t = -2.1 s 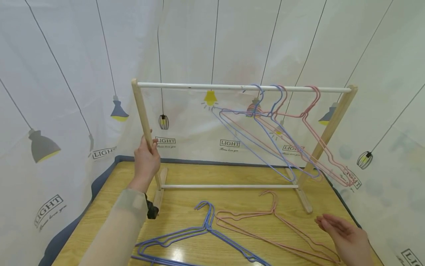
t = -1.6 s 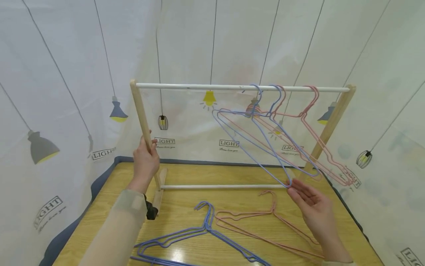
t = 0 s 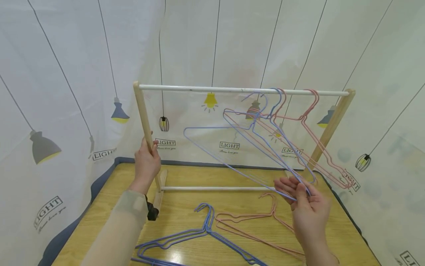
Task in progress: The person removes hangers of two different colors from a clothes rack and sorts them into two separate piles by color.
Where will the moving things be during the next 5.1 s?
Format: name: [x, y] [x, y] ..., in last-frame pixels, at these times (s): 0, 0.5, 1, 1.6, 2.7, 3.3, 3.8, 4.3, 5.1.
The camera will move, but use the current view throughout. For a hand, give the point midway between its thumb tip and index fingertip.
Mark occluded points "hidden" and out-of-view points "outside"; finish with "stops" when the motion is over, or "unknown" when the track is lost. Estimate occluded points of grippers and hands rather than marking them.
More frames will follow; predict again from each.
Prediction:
blue wire hanger: [250, 151] [231, 193] [218, 215] [204, 239] [202, 250] [202, 250] hidden hidden hidden
blue wire hanger: [271, 138] [271, 138] [271, 138] [271, 138] [271, 138] [271, 138] [271, 142] [264, 143] [253, 139]
right hand: [289, 176] [274, 208] [262, 224] [246, 238] [281, 205] [295, 187] [287, 181] [286, 177] [286, 170]

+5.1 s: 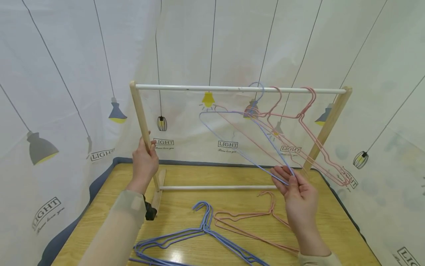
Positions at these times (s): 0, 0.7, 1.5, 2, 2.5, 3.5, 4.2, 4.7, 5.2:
blue wire hanger: [250, 137] [249, 132] [230, 187] [214, 211] [204, 230] [200, 246] stops
right hand: [283, 168] [292, 167] [280, 208] [266, 224] [255, 235] [252, 242] [271, 229] [307, 192] [306, 177]

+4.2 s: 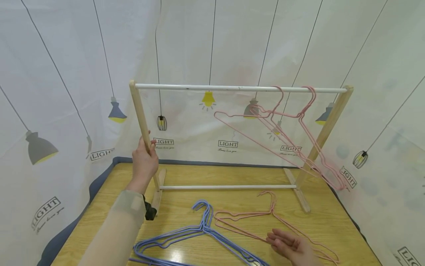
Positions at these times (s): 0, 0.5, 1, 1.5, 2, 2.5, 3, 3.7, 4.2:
pink wire hanger: [269, 136] [269, 136] [269, 136] [271, 137] [267, 138] [272, 133] [273, 137] [267, 158] [261, 187]
right hand: [271, 229] [308, 191] [306, 177] [297, 167] [301, 162] [307, 160] [312, 165] [310, 186] [308, 208]

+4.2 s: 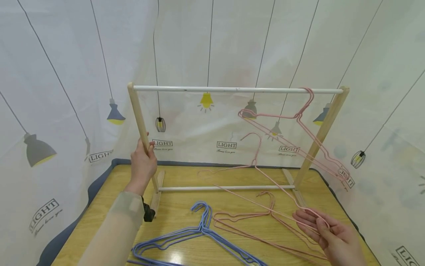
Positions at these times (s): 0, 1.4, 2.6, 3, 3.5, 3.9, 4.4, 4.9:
pink wire hanger: [259, 188] [277, 226] [272, 232] stops
right hand: [306, 208] [329, 236] [330, 208] [337, 180] [342, 176] [335, 173] [335, 163] [324, 165]

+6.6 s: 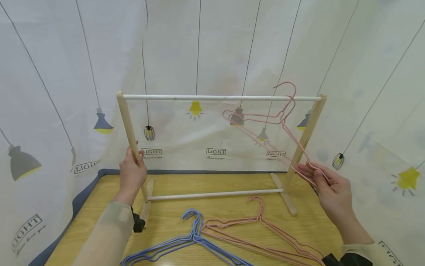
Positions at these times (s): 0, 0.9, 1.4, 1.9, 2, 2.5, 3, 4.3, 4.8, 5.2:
pink wire hanger: [278, 140] [274, 190] [270, 215] [262, 233] stops
right hand: [305, 164] [308, 207] [304, 228] [298, 240] [297, 241] [299, 240] [305, 232] [313, 173] [303, 168] [308, 165]

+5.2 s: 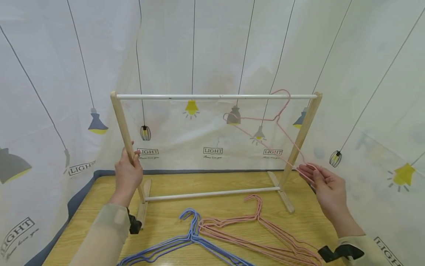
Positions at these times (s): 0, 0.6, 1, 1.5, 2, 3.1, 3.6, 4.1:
pink wire hanger: [273, 137] [274, 134] [278, 143] [276, 172] [271, 207] [262, 235] stops
right hand: [304, 163] [310, 161] [316, 169] [314, 190] [311, 217] [304, 241] [303, 240] [308, 236]

